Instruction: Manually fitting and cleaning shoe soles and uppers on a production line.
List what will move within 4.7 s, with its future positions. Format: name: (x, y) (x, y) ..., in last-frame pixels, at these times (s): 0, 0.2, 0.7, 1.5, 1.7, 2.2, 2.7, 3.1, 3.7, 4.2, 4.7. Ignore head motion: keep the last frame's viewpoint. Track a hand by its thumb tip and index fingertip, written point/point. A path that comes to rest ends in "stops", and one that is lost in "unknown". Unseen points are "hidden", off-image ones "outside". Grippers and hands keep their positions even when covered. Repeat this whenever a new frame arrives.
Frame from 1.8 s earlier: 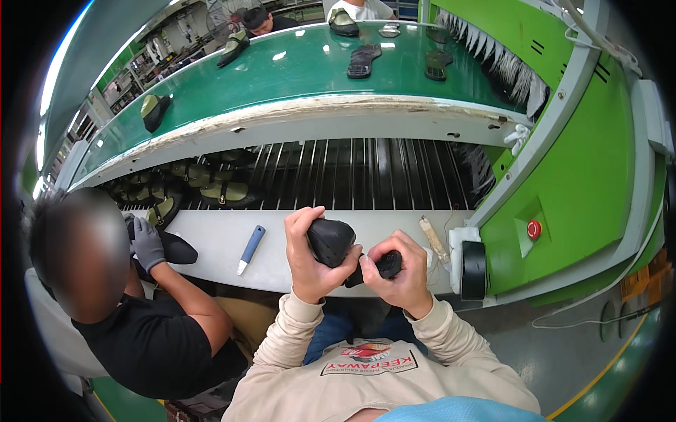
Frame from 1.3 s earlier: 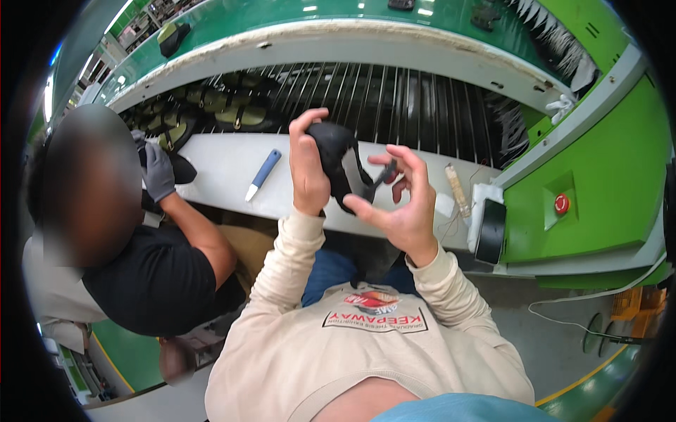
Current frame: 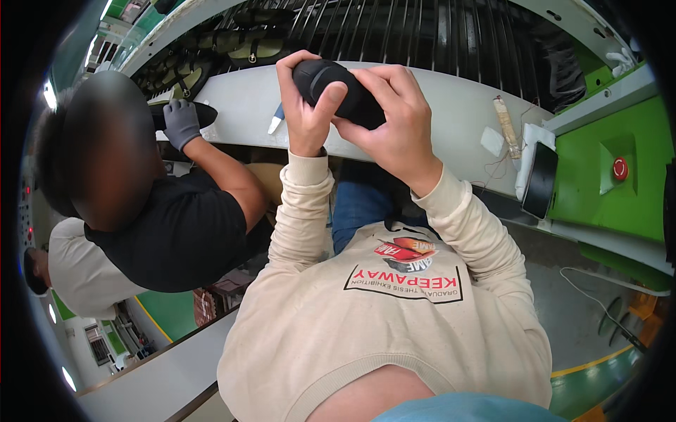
black and olive buckled shoe: (322, 82) (316, 94) (339, 143) (345, 146) (356, 144) (377, 136) (373, 132) (360, 128) (365, 107) (395, 113) (400, 119)
black shoe sole: (355, 102) (350, 115) (357, 158) (358, 158) (361, 165) (380, 159) (375, 155) (361, 153) (365, 133) (399, 134) (406, 137)
left hand: (318, 78)/(310, 55) (334, 95)/(308, 71) (323, 150)/(319, 130) (324, 158)/(316, 138) (325, 155)/(319, 137) (317, 149)/(324, 136) (324, 143)/(326, 137) (341, 143)/(328, 133) (360, 121)/(313, 93) (372, 145)/(361, 114) (381, 151)/(372, 113)
right hand: (342, 115)/(355, 75) (341, 128)/(348, 87) (347, 173)/(342, 141) (351, 160)/(366, 139) (388, 157)/(394, 135) (425, 150)/(426, 142) (403, 147)/(410, 140) (382, 145)/(393, 134) (375, 128)/(386, 105) (432, 125)/(434, 93) (440, 126)/(445, 111)

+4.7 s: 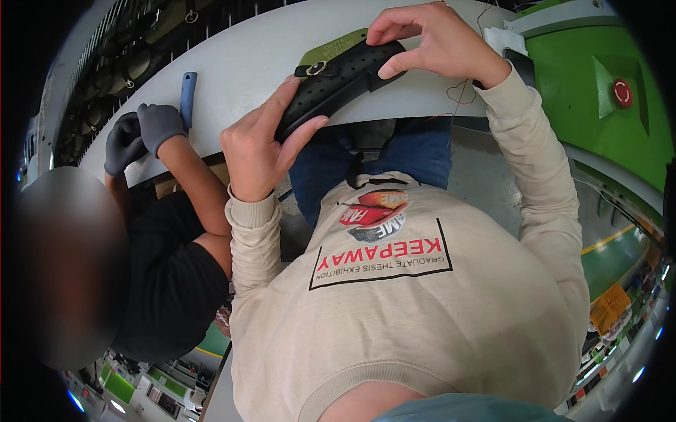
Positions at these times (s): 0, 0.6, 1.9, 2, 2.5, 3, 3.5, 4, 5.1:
black and olive buckled shoe: (333, 74) (328, 81) (294, 55) (297, 55) (297, 65) (295, 70) (297, 75) (319, 113) hidden
black shoe sole: (346, 93) (341, 101) (306, 78) (307, 77) (312, 86) (316, 86) (322, 95) (347, 139) hidden
left hand: (322, 119)/(295, 79) (318, 114)/(295, 79) (256, 75)/(264, 94) (258, 74)/(267, 94) (222, 105)/(272, 95) (258, 119)/(267, 123) (249, 160)/(286, 135) (229, 225)/(282, 143) (276, 72)/(279, 77)
right hand: (386, 68)/(387, 46) (358, 80)/(366, 63) (332, 35)/(340, 6) (335, 34)/(346, 4) (342, 30)/(350, 8) (357, 19)/(355, 4) (406, 23)/(391, 17) (486, 78)/(446, 34) unknown

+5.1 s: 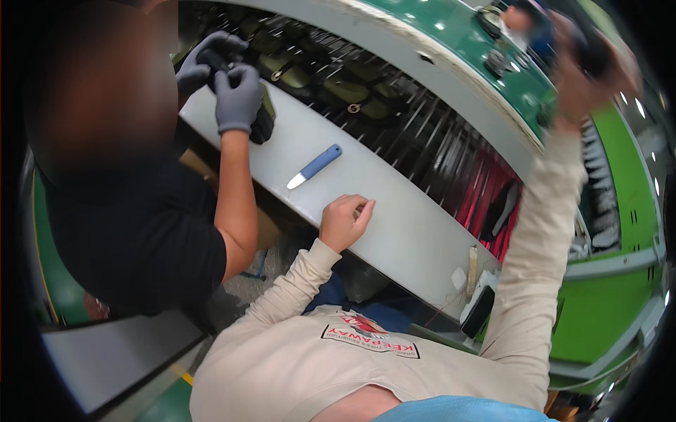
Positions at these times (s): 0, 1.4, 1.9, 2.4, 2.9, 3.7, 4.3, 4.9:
black and olive shoe upper with gray underside: hidden hidden hidden hidden (487, 214) (441, 235) (450, 245) (437, 217)
black shoe sole: hidden hidden hidden hidden hidden hidden (484, 263) (444, 259)
left hand: (374, 205)/(369, 208) (356, 199)/(350, 202) (488, 243)/(489, 237) (520, 258)/(523, 248) (463, 228)/(465, 223) (459, 221)/(459, 196) (463, 223)/(472, 208) (442, 172)/(464, 186)
right hand: (560, 24)/(604, 36) (588, 174)/(585, 162) (588, 182)/(598, 188) (592, 179)/(600, 184) (588, 179)/(592, 182) (597, 185)/(599, 184) (475, 277)/(465, 267) (444, 270)/(439, 260)

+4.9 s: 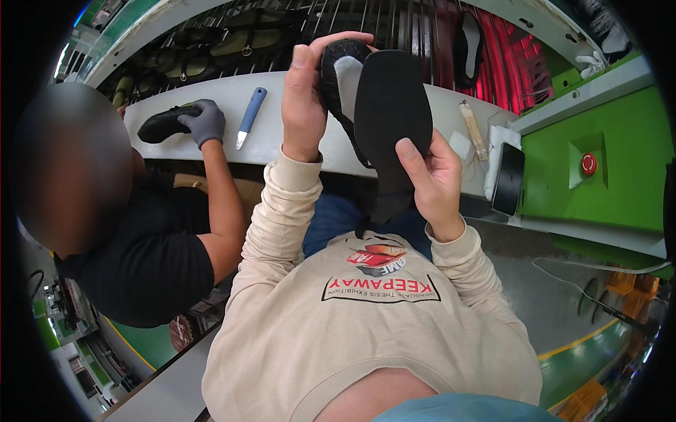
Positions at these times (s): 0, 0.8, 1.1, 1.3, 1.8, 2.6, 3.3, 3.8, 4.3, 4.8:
black and olive shoe upper with gray underside: (343, 90) (359, 102) (367, 117) (372, 113) (369, 122) (361, 102) (345, 102) (340, 107) (323, 101) (320, 117)
black shoe sole: (393, 132) (409, 125) (416, 125) (431, 127) (435, 133) (439, 129) (409, 144) (403, 146) (403, 145) (409, 154)
left hand: (295, 45)/(363, 37) (361, 59)/(357, 32) (381, 82)/(387, 67) (385, 89)/(372, 47) (384, 109)/(373, 61) (372, 73)/(350, 47) (350, 72)/(324, 48) (341, 75)/(313, 50) (294, 65)/(265, 58) (309, 76)/(275, 60)
right hand: (400, 146)/(396, 135) (416, 135)/(411, 131) (426, 137)/(420, 124) (437, 146)/(434, 121) (443, 150)/(441, 120) (450, 123)/(445, 117) (409, 112)/(425, 84) (402, 107)/(409, 85) (415, 120)/(421, 102) (468, 126)/(480, 117)

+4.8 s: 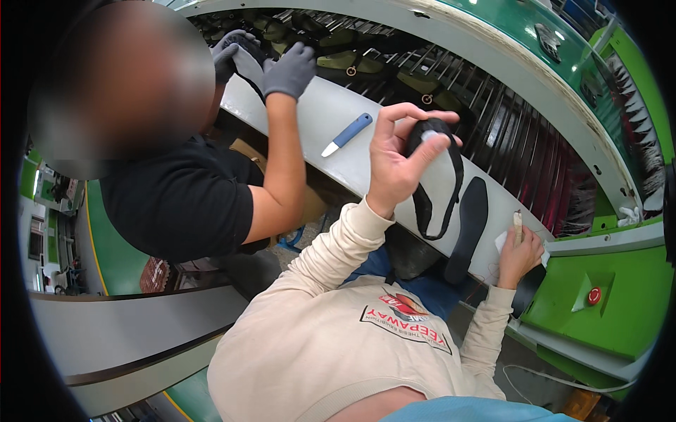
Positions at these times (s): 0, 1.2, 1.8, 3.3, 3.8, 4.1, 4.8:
black and olive shoe upper with gray underside: (435, 177) (468, 220) (469, 205) (471, 202) (470, 200) (469, 197) (472, 195)
knife with tape-wrapped handle: (518, 227) (535, 195) (527, 176) (526, 163) (525, 162) (523, 159) (525, 153)
left hand: (443, 141)/(425, 111) (483, 223)/(493, 195) (486, 203)/(485, 177) (487, 191)/(496, 174) (485, 187)/(495, 172) (482, 182)/(490, 165) (489, 183)/(498, 165)
right hand: (512, 230)/(525, 227) (622, 163)/(601, 135) (595, 125)/(557, 117) (606, 106)/(577, 96) (605, 103)/(574, 91) (600, 104)/(565, 105) (609, 106)/(579, 94)

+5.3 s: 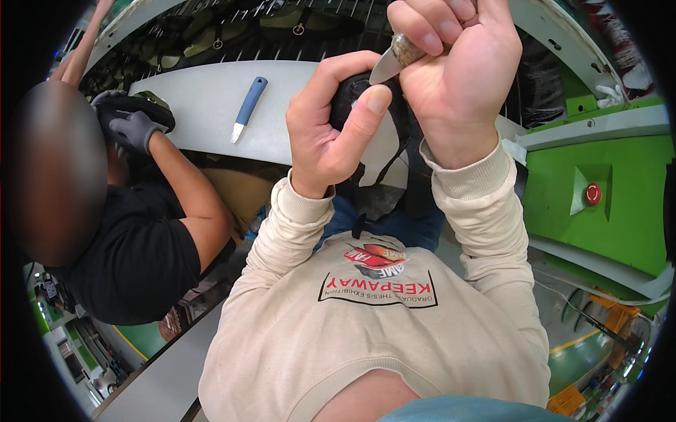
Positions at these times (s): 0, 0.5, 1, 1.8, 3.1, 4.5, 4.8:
knife with tape-wrapped handle: (420, 40) (420, 45) (426, 49) (443, 44) (436, 45) (436, 26) (443, 15)
left hand: (385, 94)/(377, 63) (388, 102)/(381, 68) (365, 91)/(382, 63) (349, 88)/(377, 58) (373, 93)/(366, 65) (364, 85)/(362, 59) (368, 74)/(368, 50)
right hand: outside outside outside (521, 14)/(494, 7) (509, 18)/(480, 16) (517, 3)/outside outside

